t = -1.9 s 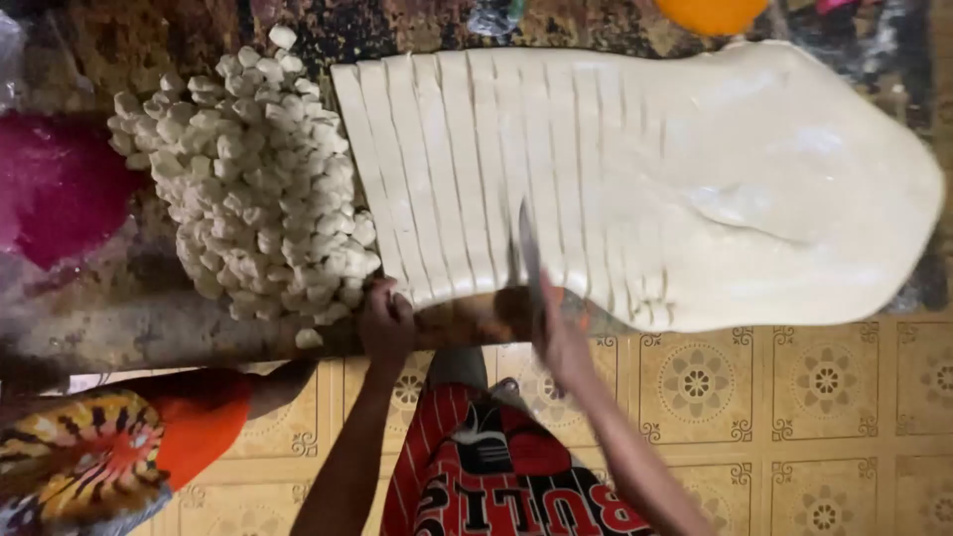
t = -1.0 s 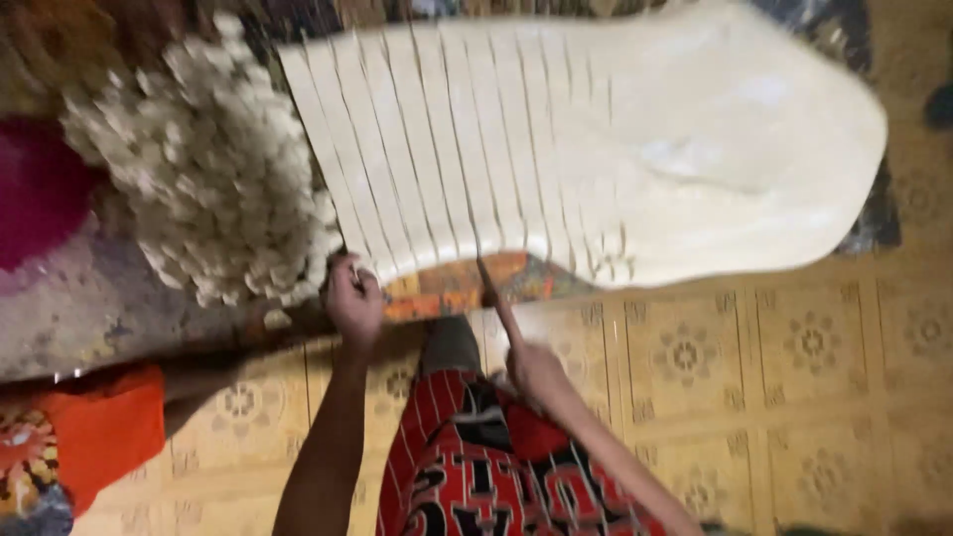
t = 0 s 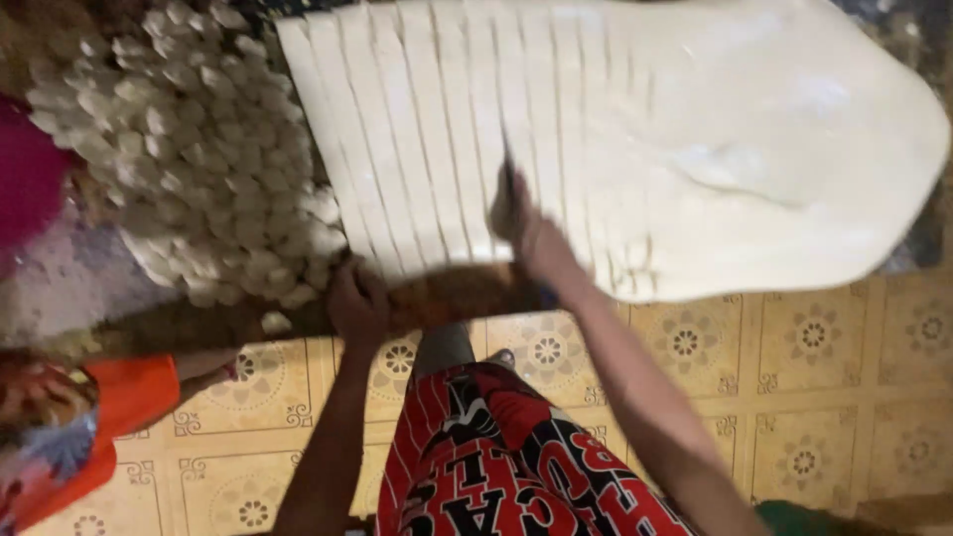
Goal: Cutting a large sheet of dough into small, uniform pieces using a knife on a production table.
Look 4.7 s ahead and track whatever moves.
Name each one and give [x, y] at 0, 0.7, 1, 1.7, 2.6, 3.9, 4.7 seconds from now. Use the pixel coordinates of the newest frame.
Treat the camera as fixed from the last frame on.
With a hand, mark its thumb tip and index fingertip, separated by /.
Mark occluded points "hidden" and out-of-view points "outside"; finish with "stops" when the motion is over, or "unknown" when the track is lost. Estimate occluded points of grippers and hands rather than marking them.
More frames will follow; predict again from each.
blue-handled knife: [515, 201] [561, 128] [544, 62] [609, 312] [694, 174] stops
long dough strip: [320, 146] [320, 146] [320, 146] [320, 146] [349, 171] [460, 182] [499, 151]
left hand: [363, 272]/[362, 258] [373, 270]/[365, 257] [366, 271]/[359, 253] [360, 302]/[333, 275] [296, 58]/[275, 23] [382, 264]/[369, 259] [386, 239]/[392, 250]
right hand: [525, 231]/[516, 176] [551, 150]/[559, 91] [506, 58]/outside [605, 376]/[618, 347] [400, 140]/[390, 120] [527, 158]/[529, 127] [426, 288]/[418, 273]

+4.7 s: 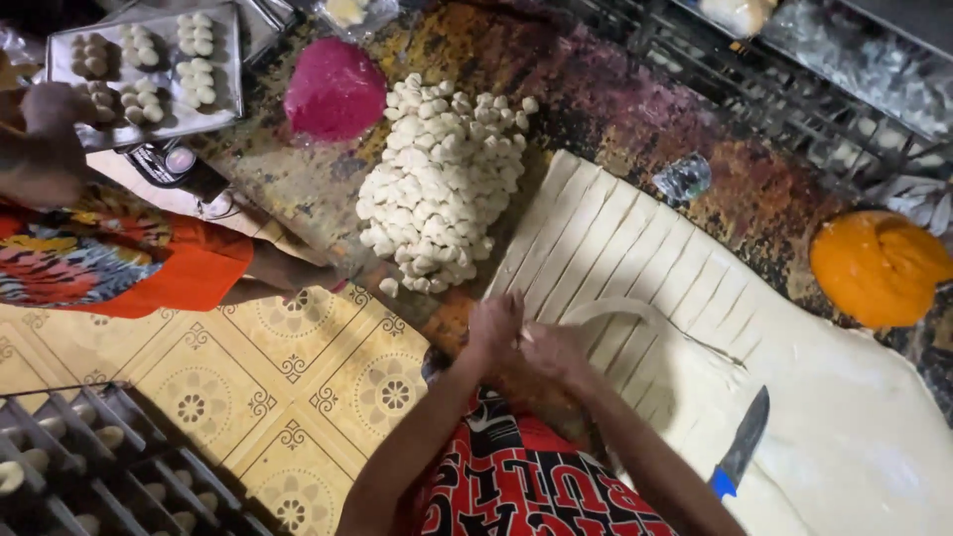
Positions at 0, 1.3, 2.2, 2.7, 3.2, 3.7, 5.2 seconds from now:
long dough strip: [618, 308] [631, 309] [633, 307] [639, 324] [634, 324] [634, 331] [638, 342]
left hand: [513, 298]/[506, 309] [528, 331]/[528, 311] [547, 330]/[526, 315] [534, 269]/[524, 251] [526, 249]/[513, 266] [543, 310]/[527, 298] [552, 333]/[536, 314]
right hand: [516, 345]/[516, 333] [519, 319]/[524, 305] [526, 320]/[532, 308] [533, 281]/[537, 271] [504, 311]/[511, 311] [520, 323]/[528, 300] [536, 328]/[545, 323]

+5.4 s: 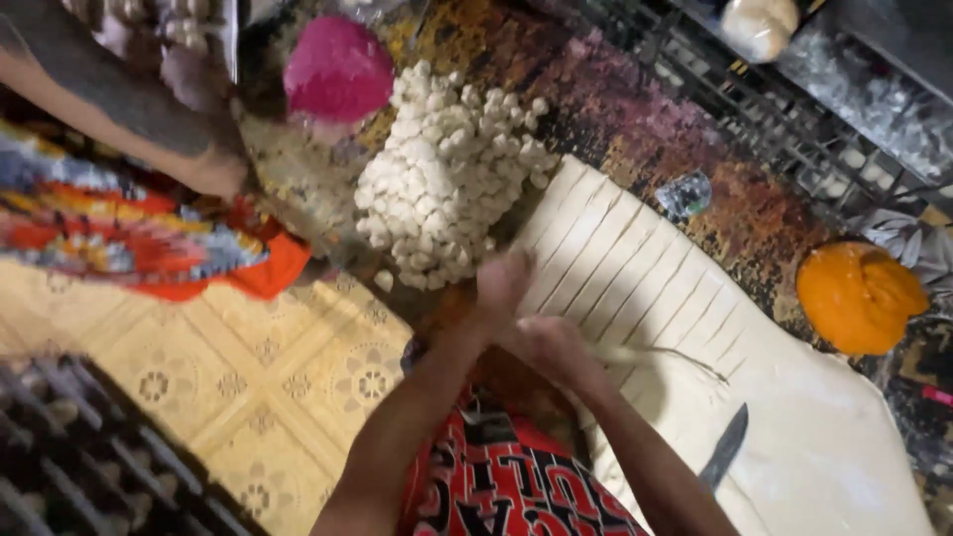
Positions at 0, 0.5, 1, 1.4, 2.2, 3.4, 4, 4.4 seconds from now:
long dough strip: [633, 354] [631, 357] [632, 379] [634, 375] [632, 389] [625, 379] [610, 371] [598, 368]
left hand: [536, 256]/[521, 268] [548, 353]/[531, 330] [538, 324]/[532, 278] [538, 336]/[529, 311] [557, 309]/[544, 317] [526, 273]/[513, 283] [542, 315]/[525, 319] [515, 246]/[498, 213]
right hand: [515, 330]/[527, 332] [533, 341]/[544, 328] [536, 330]/[546, 294] [538, 346]/[537, 352] [553, 340]/[550, 347] [516, 340]/[518, 339] [528, 342]/[533, 332] [519, 322]/[521, 309]

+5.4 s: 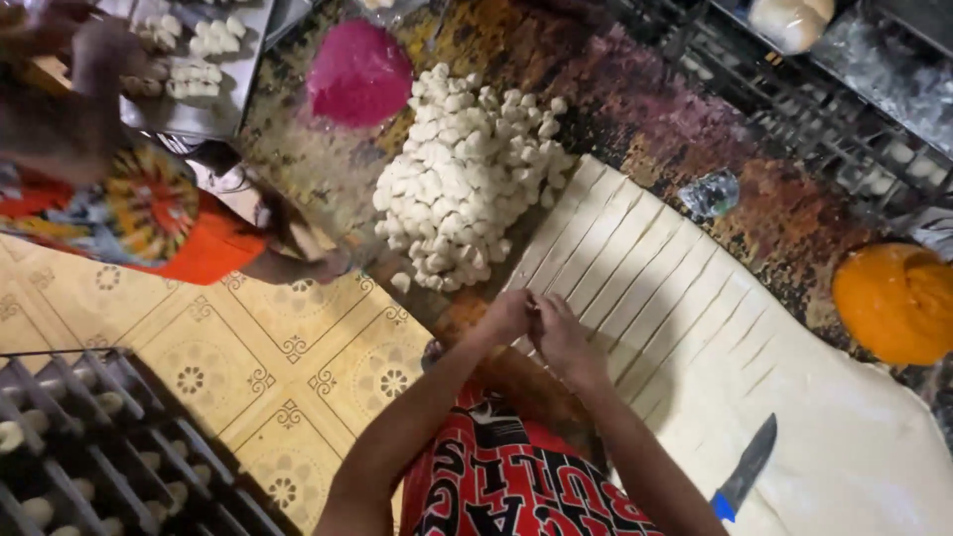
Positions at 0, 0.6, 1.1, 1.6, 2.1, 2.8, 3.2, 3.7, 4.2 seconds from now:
long dough strip: [573, 344] [576, 321] [563, 340] [552, 324] [544, 331] [557, 325] [566, 286] [549, 326] [541, 320]
left hand: [541, 314]/[532, 308] [533, 245]/[517, 209] [544, 301]/[529, 311] [524, 300]/[527, 300] [537, 268]/[527, 283] [556, 305]/[542, 310] [547, 281]/[538, 239] [545, 344]/[534, 306] [541, 298]/[532, 289]
right hand: [526, 309]/[532, 301] [541, 290]/[547, 281] [531, 333]/[536, 332] [531, 307]/[526, 294] [529, 324]/[533, 336] [546, 331]/[548, 327] [551, 295]/[569, 275] [535, 329]/[542, 336] [541, 300]/[538, 306]

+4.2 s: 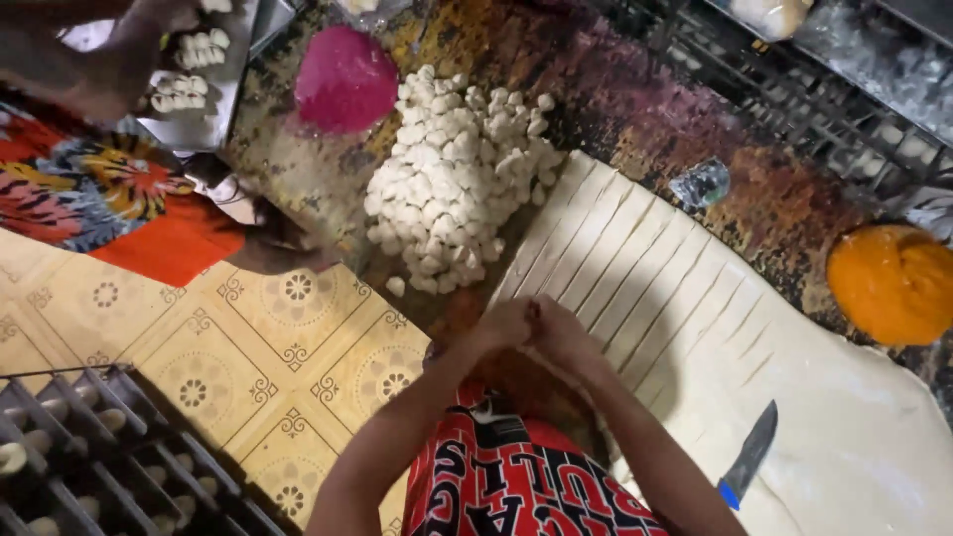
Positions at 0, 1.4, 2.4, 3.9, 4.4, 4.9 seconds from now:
long dough strip: [536, 231] [536, 231] [539, 204] [643, 353] [669, 359] [650, 348]
left hand: [533, 291]/[523, 281] [535, 322]/[525, 330] [558, 201]/[563, 199] [533, 339]/[515, 357] [520, 302]/[504, 260] [527, 341]/[517, 355]
right hand: [532, 292]/[530, 298] [538, 350]/[544, 325] [548, 279]/[555, 266] [530, 371]/[529, 365] [516, 376]/[527, 355] [530, 373]/[523, 359]

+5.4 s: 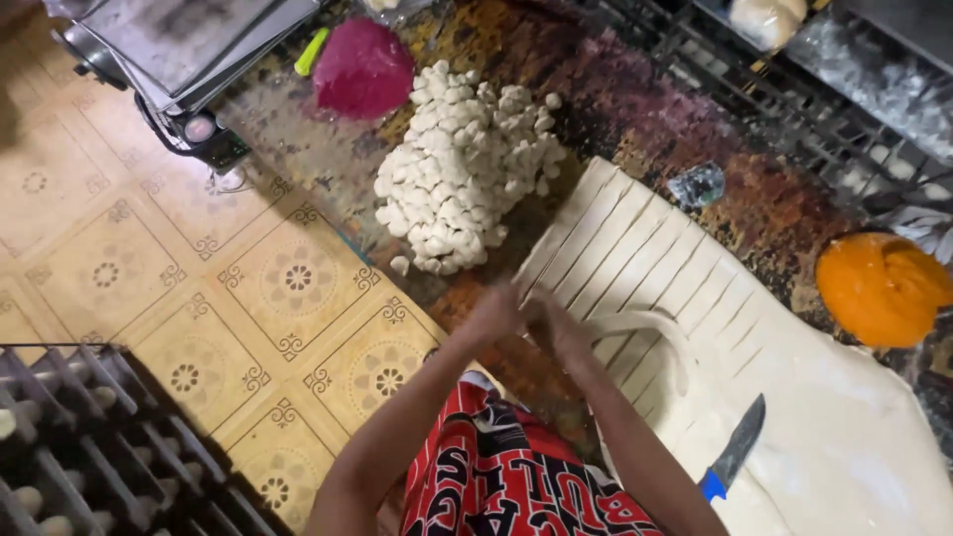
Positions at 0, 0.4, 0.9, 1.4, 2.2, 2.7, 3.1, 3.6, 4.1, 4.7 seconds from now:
long dough strip: [652, 320] [646, 322] [655, 321] [644, 320] [649, 325] [649, 323] [655, 326] [642, 321] [644, 346] [646, 357]
left hand: [526, 307]/[521, 279] [525, 308]/[514, 324] [534, 319]/[532, 307] [518, 275]/[504, 265] [524, 263]/[508, 259] [537, 297]/[527, 311] [539, 306]/[533, 273] [519, 266]/[505, 274] [540, 337]/[532, 328] [533, 324]/[537, 319]
right hand: [528, 321]/[537, 291] [533, 343]/[529, 338] [534, 332]/[529, 313] [510, 349]/[518, 345] [515, 334]/[529, 334] [547, 334]/[543, 332] [540, 321]/[547, 288] [528, 342]/[523, 338] [546, 347]/[536, 323] [528, 332]/[530, 313]

